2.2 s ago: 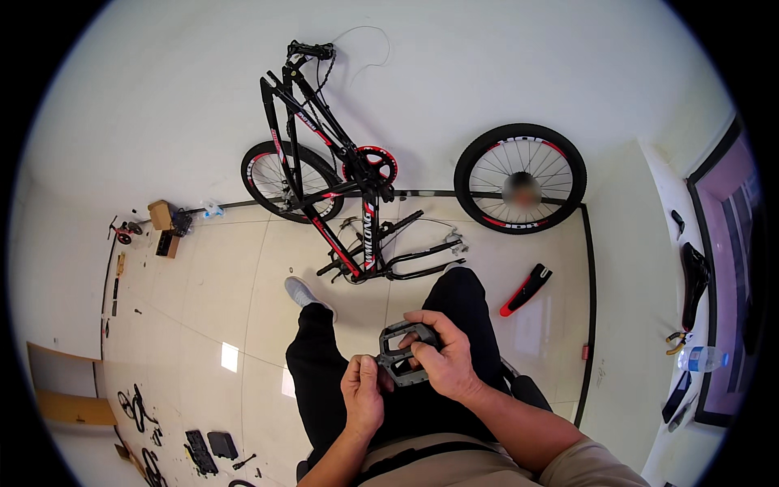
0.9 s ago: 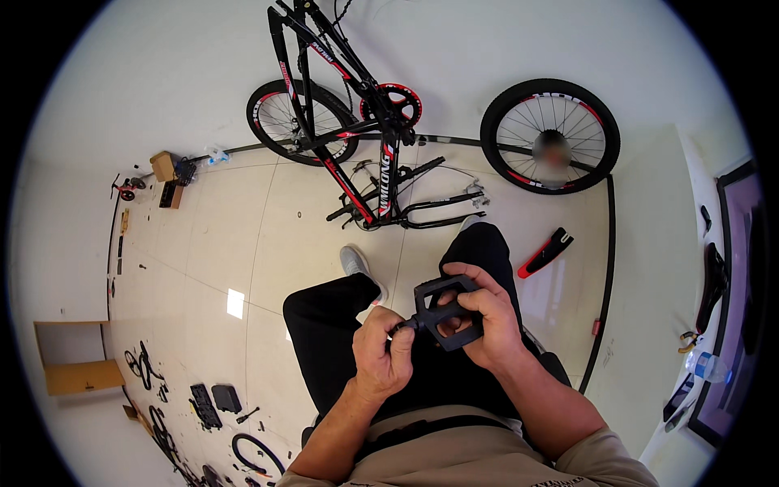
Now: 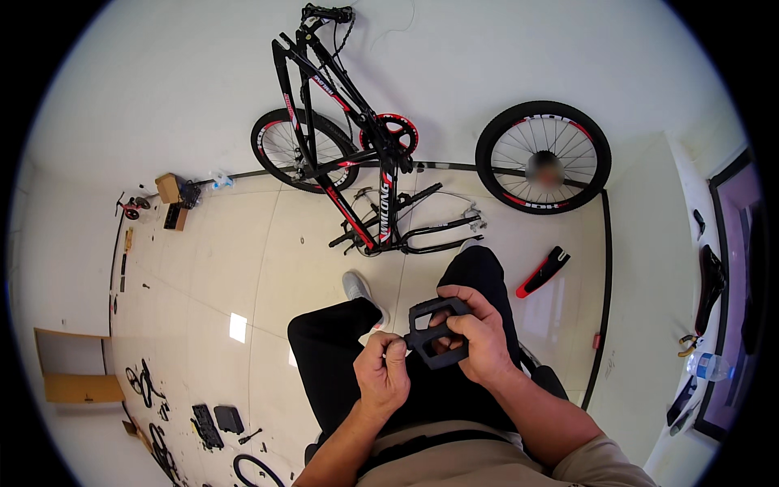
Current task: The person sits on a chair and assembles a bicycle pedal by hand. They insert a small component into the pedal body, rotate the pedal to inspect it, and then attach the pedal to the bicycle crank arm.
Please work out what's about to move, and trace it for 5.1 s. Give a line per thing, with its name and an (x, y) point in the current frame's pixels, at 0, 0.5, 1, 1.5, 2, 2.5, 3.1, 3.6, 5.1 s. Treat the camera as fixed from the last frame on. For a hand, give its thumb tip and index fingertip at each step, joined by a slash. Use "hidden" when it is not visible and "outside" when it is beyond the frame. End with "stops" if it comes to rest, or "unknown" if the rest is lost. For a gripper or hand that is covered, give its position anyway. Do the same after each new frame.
black bicycle pedal with orange reflector: (439, 332) (436, 333) (453, 310) (458, 304) (455, 307) (461, 305) (459, 307) (457, 316) (459, 305)
left hand: (396, 340)/(400, 345) (385, 328)/(395, 357) (406, 316)/(398, 306) (549, 440)/(570, 407) (543, 454)/(568, 433) (586, 438)/(612, 419) (424, 320)/(411, 295) (422, 323)/(412, 312) (417, 306)/(427, 325)
right hand: (454, 321)/(443, 291) (447, 326)/(439, 294) (450, 304)/(445, 290) (461, 295)/(452, 283) (451, 290)/(440, 280) (464, 298)/(454, 285) (465, 298)/(456, 287) (459, 305)/(448, 294) (473, 299)/(462, 283)

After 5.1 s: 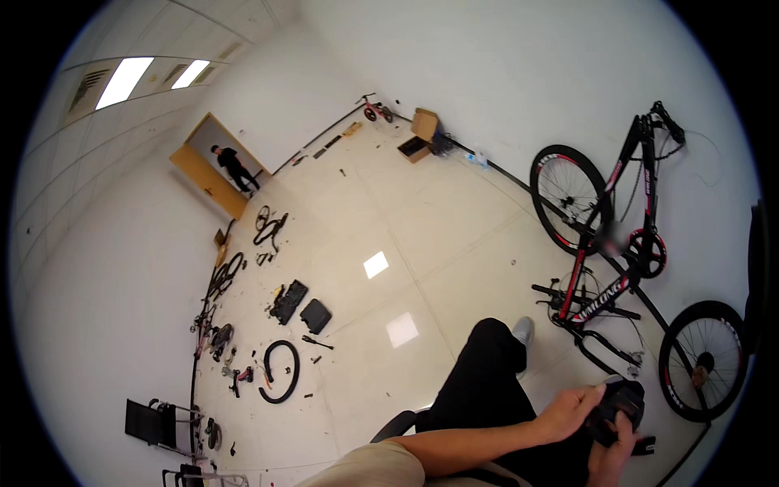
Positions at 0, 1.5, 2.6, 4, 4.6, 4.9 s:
left hand: (600, 390)/(587, 407) (589, 401)/(582, 400) (588, 406)/(588, 397) (583, 397)/(571, 405) (579, 391)/(569, 409) (579, 405)/(587, 390)

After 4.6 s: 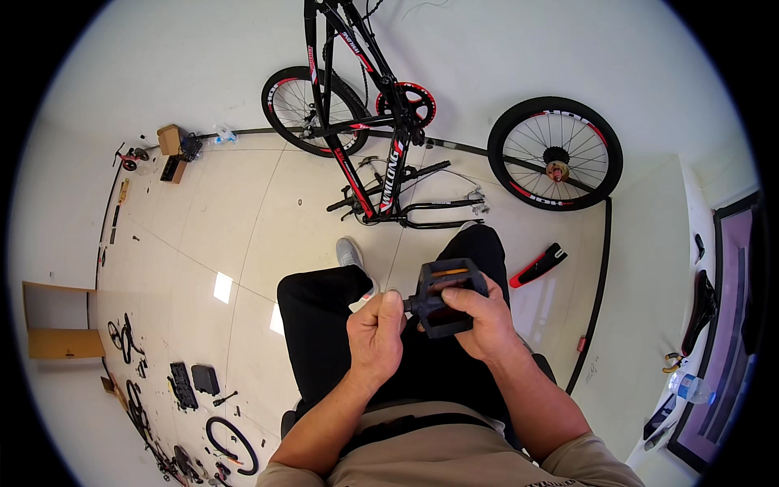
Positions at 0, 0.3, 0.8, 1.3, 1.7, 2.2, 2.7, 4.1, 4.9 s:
left hand: (391, 297)/(399, 318) (405, 309)/(400, 290) (403, 303)/(401, 301) (395, 306)/(396, 299) (401, 306)/(397, 307) (393, 298)/(394, 324) (401, 310)/(395, 292) (395, 307)/(398, 317) (395, 304)/(398, 317)

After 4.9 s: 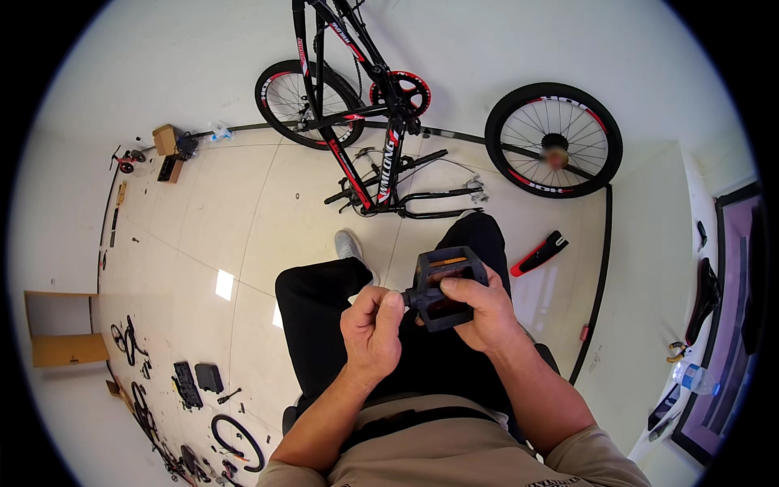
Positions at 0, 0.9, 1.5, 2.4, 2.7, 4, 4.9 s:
black bicycle pedal with orange reflector: (448, 289) (448, 287) (447, 289) (447, 290) (415, 286) (355, 257) (356, 253)
left hand: (392, 295)/(396, 308) (398, 294)/(397, 306) (392, 290)/(392, 310) (392, 293)/(395, 304) (361, 289)/(374, 306) (316, 263)/(336, 281) (317, 260)/(338, 279)
right hand: (448, 280)/(439, 267) (448, 279)/(439, 268) (448, 281)/(437, 268) (445, 284)/(433, 268) (430, 276)/(412, 254) (653, 395)/(659, 409) (656, 395)/(668, 405)

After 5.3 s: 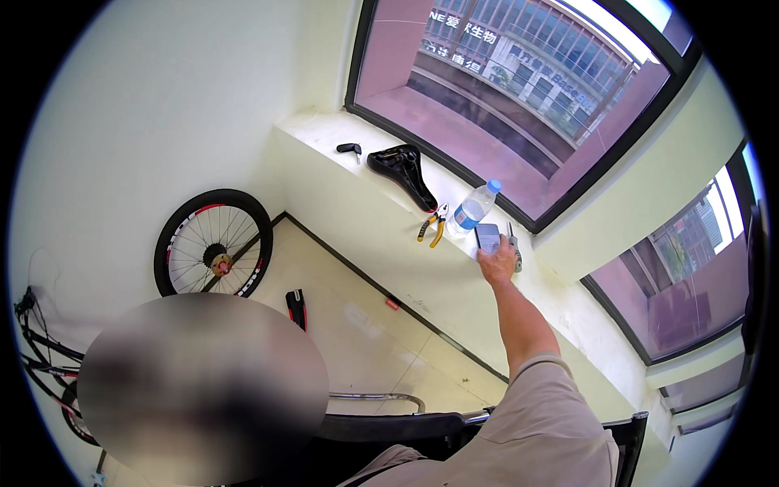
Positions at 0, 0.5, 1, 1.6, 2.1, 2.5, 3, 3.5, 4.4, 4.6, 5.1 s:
black bicycle pedal with orange reflector: hidden hidden hidden outside outside (232, 477) outside stops
dark smartphone: (488, 240) (489, 238) hidden hidden hidden hidden (419, 371) stops
right hand: (481, 252)/(503, 234) (481, 250)/(500, 238) (460, 255)/(472, 242) outside/(192, 477) (228, 485)/(221, 484) (222, 470)/(219, 469) outside/(223, 484) outside/(229, 486) outside outside outside

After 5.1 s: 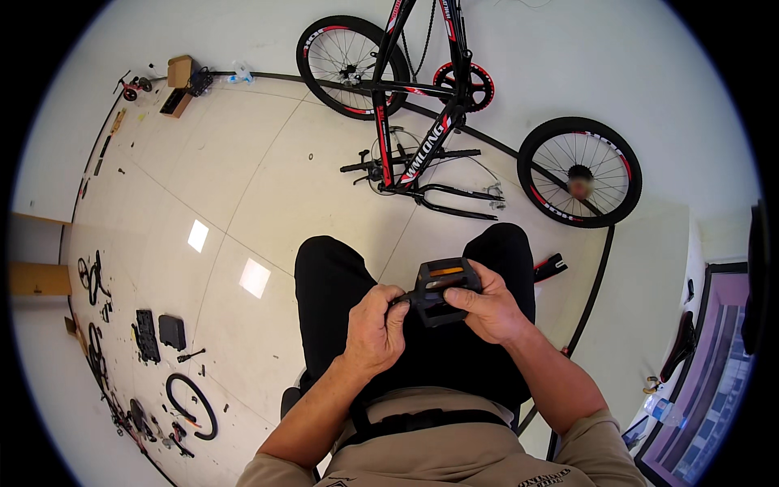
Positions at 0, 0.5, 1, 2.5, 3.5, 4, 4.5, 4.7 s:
left hand: (404, 299)/(400, 298) (396, 296)/(400, 297) (398, 296)/(398, 310) (405, 298)/(403, 296) (401, 294)/(401, 296) (390, 291)/(392, 318) stops

